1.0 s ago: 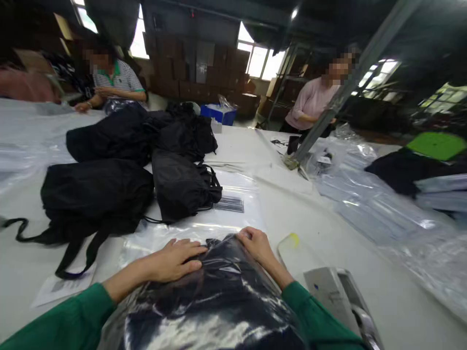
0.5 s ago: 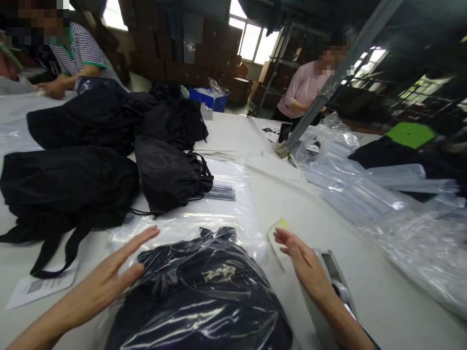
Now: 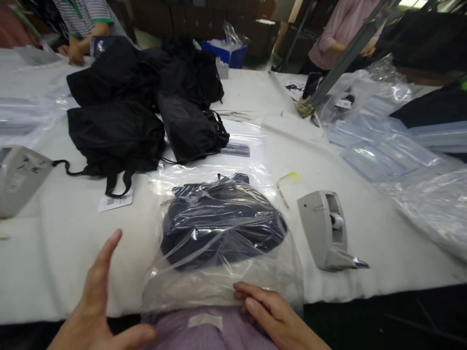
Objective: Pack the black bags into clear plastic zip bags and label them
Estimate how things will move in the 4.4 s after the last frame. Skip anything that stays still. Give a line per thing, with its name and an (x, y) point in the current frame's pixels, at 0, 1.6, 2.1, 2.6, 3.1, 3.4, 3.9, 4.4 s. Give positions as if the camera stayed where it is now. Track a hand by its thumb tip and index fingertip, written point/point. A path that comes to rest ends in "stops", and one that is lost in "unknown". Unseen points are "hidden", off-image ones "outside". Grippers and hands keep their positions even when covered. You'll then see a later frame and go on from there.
black bag in clear plastic zip bag: (223, 243) (218, 231) (212, 234) (210, 234) (210, 236) (212, 241) (214, 243) (203, 304)
left hand: (142, 292)/(110, 237) (115, 311)/(107, 293) unknown

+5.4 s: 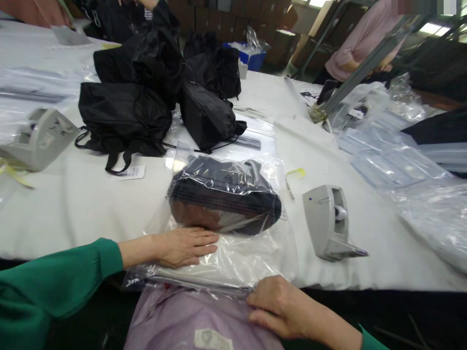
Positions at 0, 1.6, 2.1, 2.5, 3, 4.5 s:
black bag in clear plastic zip bag: (223, 219) (227, 227) (219, 225) (219, 228) (227, 219) (229, 206)
left hand: (201, 260)/(221, 247) (210, 285)/(231, 252) (212, 277)/(224, 252) (244, 306)/(254, 281) (207, 279)/(223, 239) (173, 176)/(168, 190)

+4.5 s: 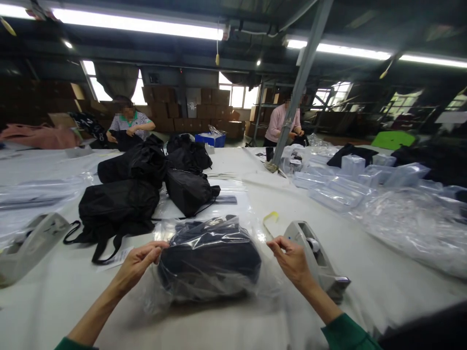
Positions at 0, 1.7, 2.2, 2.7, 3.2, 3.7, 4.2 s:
black bag in clear plastic zip bag: (210, 264) (214, 264) (219, 263) (213, 265) (208, 265) (207, 267) (205, 263)
piece of clear tape: hidden hidden hidden (352, 294) (346, 301) (354, 313) (255, 297)
left hand: (159, 248)/(154, 265) (205, 249)/(207, 247) (207, 245)/(210, 246) (206, 249)/(209, 251) (203, 251)/(203, 247) (203, 250)/(203, 248) (205, 245)/(205, 247)
right hand: (268, 239)/(274, 252) (353, 251)/(347, 253) (339, 264)/(342, 270) (365, 304)/(366, 314) (351, 302)/(354, 318) (355, 316)/(363, 339) (259, 303)/(258, 314)

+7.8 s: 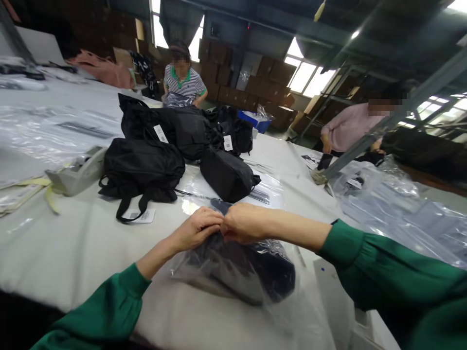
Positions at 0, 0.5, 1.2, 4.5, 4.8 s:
black bag in clear plastic zip bag: (237, 267) (238, 266) (244, 257) (237, 266) (237, 266)
yellow-backed label strip: (306, 242) (306, 242) (306, 242) (288, 209) (287, 221)
left hand: (218, 227)/(225, 227) (219, 238)/(225, 227) (216, 243)/(222, 216) unknown
right hand: (228, 239)/(230, 240) (226, 235)/(230, 234) (236, 217)/(235, 218) (293, 222)/(287, 218) (282, 239)/(276, 241)

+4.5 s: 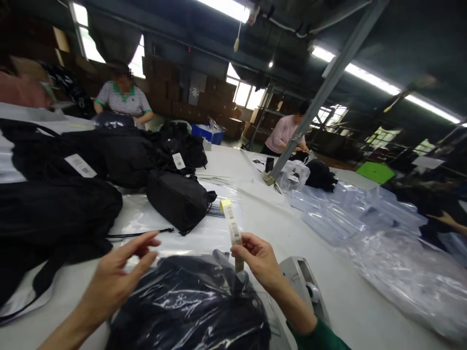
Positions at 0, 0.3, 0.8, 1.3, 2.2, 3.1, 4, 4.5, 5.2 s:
black bag in clear plastic zip bag: (190, 306) (190, 306) (190, 306) (190, 306) (190, 306) (190, 306) (190, 306) (190, 306) (195, 330)
yellow-backed label strip: (232, 227) (222, 247) (243, 269) (264, 290) (266, 275) (264, 239) (264, 268) (269, 246) (269, 246)
white barcode sticker: hidden hidden hidden hidden (307, 284) (325, 256) (309, 265) (241, 250) (196, 266)
right hand: (235, 244)/(232, 238) (218, 279)/(213, 283) (268, 297)/(269, 269) (305, 301)/(290, 274) (316, 278)/(308, 288) (327, 255)/(319, 254) (314, 262)/(308, 268) (250, 245)/(247, 251) (200, 261)/(206, 264)

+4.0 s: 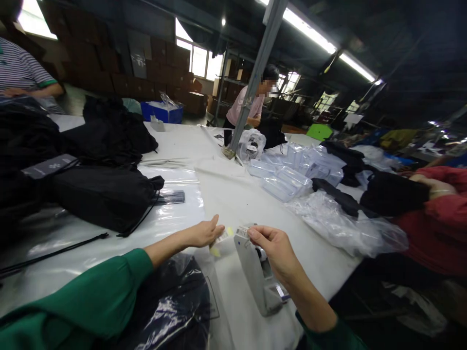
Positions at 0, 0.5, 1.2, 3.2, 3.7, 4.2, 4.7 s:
black bag in clear plastic zip bag: (171, 306) (171, 306) (168, 333) hidden hidden hidden hidden
black drawstring bag: (106, 198) (106, 198) (106, 198) (106, 198) (106, 198) (115, 194) (91, 278)
yellow-backed label strip: (221, 240) (225, 219) stops
white barcode sticker: (243, 232) (157, 242) (116, 273) hidden hidden hidden hidden
left hand: (223, 225)/(219, 229) (65, 257)/(96, 245) (68, 317)/(97, 291) unknown
right hand: (246, 229)/(244, 235) (163, 234)/(169, 240) (124, 265)/(126, 268) unknown

